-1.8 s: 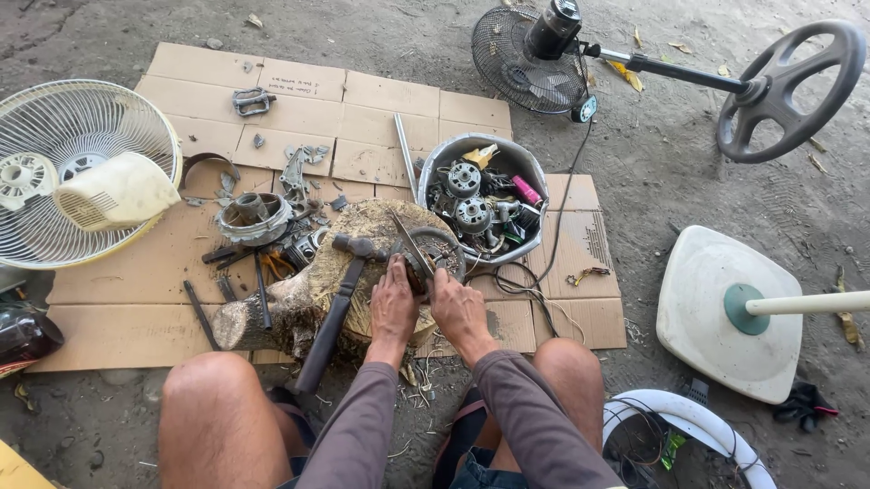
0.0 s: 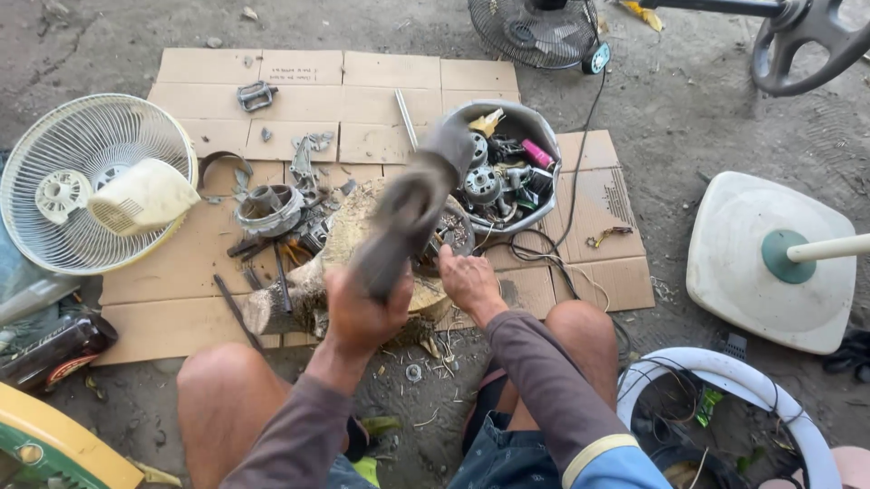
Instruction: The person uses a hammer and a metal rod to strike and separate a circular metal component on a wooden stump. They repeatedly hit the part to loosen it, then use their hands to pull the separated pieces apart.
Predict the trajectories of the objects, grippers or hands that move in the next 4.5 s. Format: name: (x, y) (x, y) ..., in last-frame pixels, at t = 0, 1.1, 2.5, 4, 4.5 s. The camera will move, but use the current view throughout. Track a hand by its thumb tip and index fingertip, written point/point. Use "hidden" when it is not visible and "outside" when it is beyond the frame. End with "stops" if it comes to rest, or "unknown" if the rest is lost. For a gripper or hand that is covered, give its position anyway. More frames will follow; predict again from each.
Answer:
ball-peen hammer with black handle: (387, 251) (387, 273) (325, 289) stops
left hand: (414, 267)/(402, 241) (379, 278)/(392, 258) (373, 265)/(363, 254) (387, 283)/(392, 283) (383, 289)/(387, 287)
right hand: (451, 263)/(449, 264) (449, 254)/(450, 261) (443, 264)/(445, 265) (412, 262)/(434, 232) (417, 262)/(436, 237)

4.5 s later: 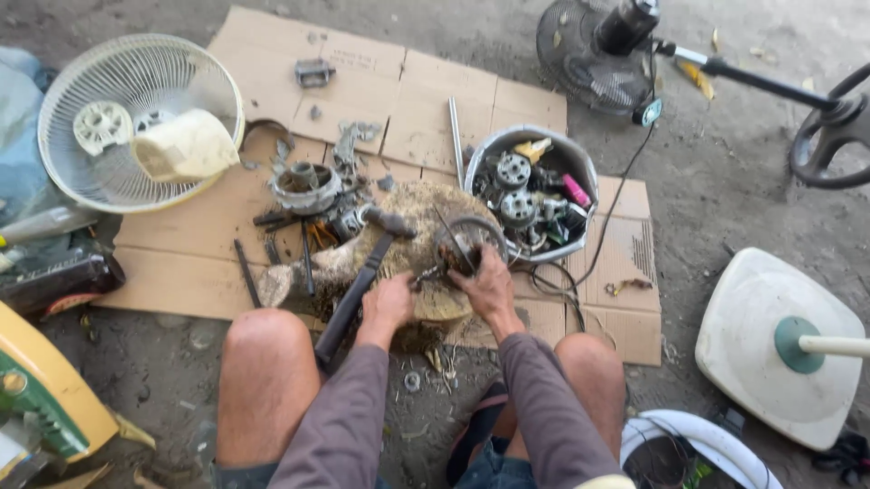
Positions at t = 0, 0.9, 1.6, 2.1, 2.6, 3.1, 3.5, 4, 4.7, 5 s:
flat steel knife blade: (455, 240) (457, 232) (458, 232) (464, 251) (460, 246) (464, 247) (464, 225) (465, 224) (457, 229) (456, 228)
left hand: (413, 285)/(416, 284) (418, 275)/(425, 276) (453, 267)/(440, 227) (454, 271)/(436, 224) (442, 273)/(433, 212) (458, 267)/(436, 218) (451, 274)/(435, 223) (450, 276)/(441, 233) (454, 267)/(442, 227) (381, 260)/(357, 245)
right hand: (451, 266)/(473, 245) (450, 268)/(471, 245) (464, 275)/(470, 239) (464, 275)/(468, 237) (477, 270)/(479, 264) (474, 267)/(476, 265) (480, 257)/(479, 260) (477, 261)/(480, 259) (479, 272)/(479, 265) (476, 272)/(478, 266)

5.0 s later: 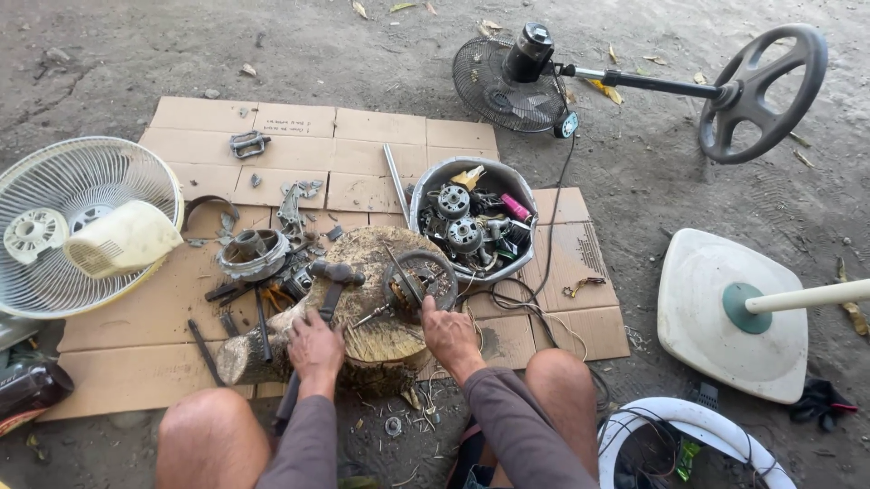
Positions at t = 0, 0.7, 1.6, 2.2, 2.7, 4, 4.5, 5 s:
ball-peen hammer with black handle: (314, 340) (364, 322) (365, 334) (335, 336) (316, 348) stops
flat steel knife blade: (404, 277) (412, 288) (411, 287) (402, 281) (405, 274) (405, 274) (439, 255) (421, 263)
left hand: (340, 322)/(314, 312) (395, 296)/(392, 288) (386, 325)/(377, 335) (352, 327)/(341, 335) (395, 318)/(373, 272) (417, 310)/(383, 285) (421, 304)/(381, 288) (429, 299)/(386, 288)
right hand: (431, 316)/(432, 309) (434, 312)/(431, 309) (435, 313)/(432, 310) (430, 313)/(428, 310) (430, 320)/(430, 310) (431, 306)/(436, 310) (447, 280)/(451, 293) (439, 289)/(443, 303)

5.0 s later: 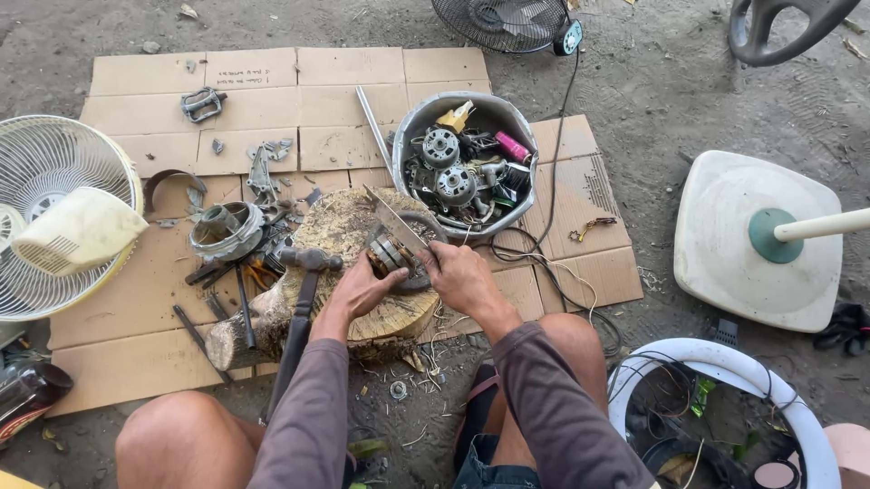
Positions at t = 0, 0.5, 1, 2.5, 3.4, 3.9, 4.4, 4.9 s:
ball-peen hammer with black handle: (296, 329) (296, 329) (296, 329) (296, 329) (296, 318) (304, 304) (356, 313) (354, 295)
flat steel knife blade: (398, 227) (388, 235) (393, 232) (394, 228) (389, 237) (386, 230) (403, 260) (401, 249)
left hand: (414, 264)/(371, 252) (404, 267)/(372, 248) (401, 259)/(372, 252) (401, 269)/(375, 239) (311, 282)/(279, 291) (305, 276)/(309, 280) (380, 286)/(373, 291) (382, 279)/(373, 291)
right hand: (420, 255)/(428, 269) (412, 268)/(424, 274) (414, 268)/(424, 274) (414, 265)/(419, 272) (415, 281)/(419, 268) stops

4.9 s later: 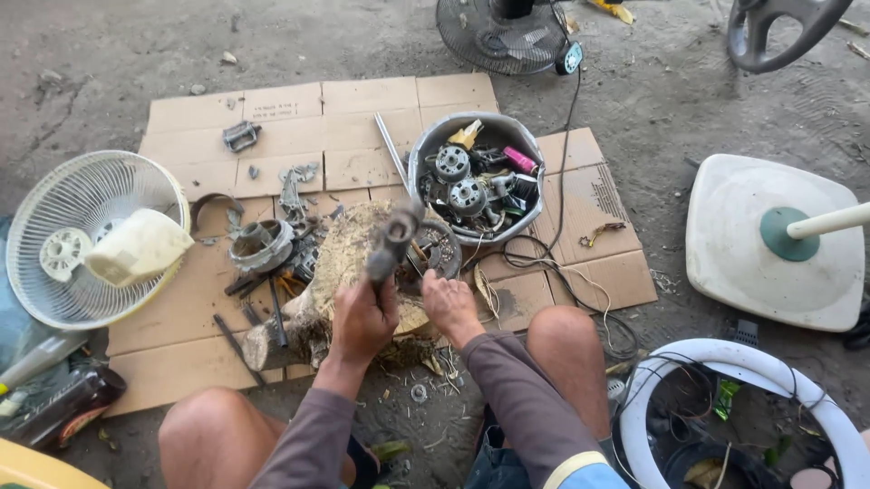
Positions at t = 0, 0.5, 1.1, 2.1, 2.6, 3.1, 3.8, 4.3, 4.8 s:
ball-peen hammer with black handle: (374, 288) (364, 304) (338, 326) (330, 327) stops
flat steel knife blade: (416, 261) (408, 260) (405, 262) (431, 224) (428, 216) (413, 236) (401, 242) (400, 249) (399, 254)
round fan motor with copper windings and shaft: (409, 269) (409, 269) (409, 269) (399, 261) (405, 251) (403, 255) (398, 259) (393, 266) (395, 267)
left hand: (398, 278)/(390, 291) (385, 289)/(378, 300) (359, 295)/(335, 295) (404, 288)/(371, 263) (421, 274)/(378, 243) (411, 275)/(381, 250) (406, 277)/(382, 253) (406, 277)/(389, 257) (406, 280)/(388, 260)
right hand: (431, 287)/(432, 287) (429, 289)/(431, 289) (430, 285)/(431, 292) (440, 259)/(447, 274) (436, 251)/(443, 267) (424, 269)/(436, 281) (420, 282)/(426, 280) (418, 285)/(425, 281) (424, 289)/(424, 283)

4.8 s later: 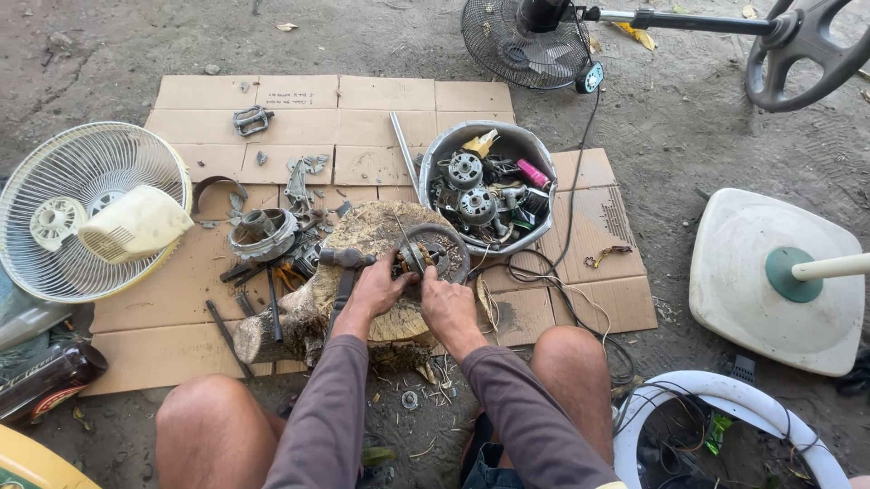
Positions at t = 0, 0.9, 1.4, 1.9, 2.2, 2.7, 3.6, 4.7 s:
ball-peen hammer with black handle: (334, 315) (327, 303) (367, 272) (369, 276) (368, 312) (380, 300) (331, 318) (327, 322)
flat steel knife blade: (411, 249) (406, 242) (416, 255) (416, 259) (419, 267) (424, 262) (415, 250) (458, 222)
left hand: (415, 276)/(398, 254) (343, 297)/(332, 293) (386, 263)/(393, 261) (388, 274)/(393, 280) (385, 300)/(379, 300) (391, 299)/(385, 302) (368, 282)/(348, 270) (420, 293)/(399, 251)
right hand: (432, 287)/(432, 281) (431, 288)/(433, 271) (431, 293)/(434, 281) (429, 290)/(436, 282) (432, 291)/(438, 285) (428, 291)/(435, 286) (435, 297)/(441, 289) (460, 262)/(468, 268)

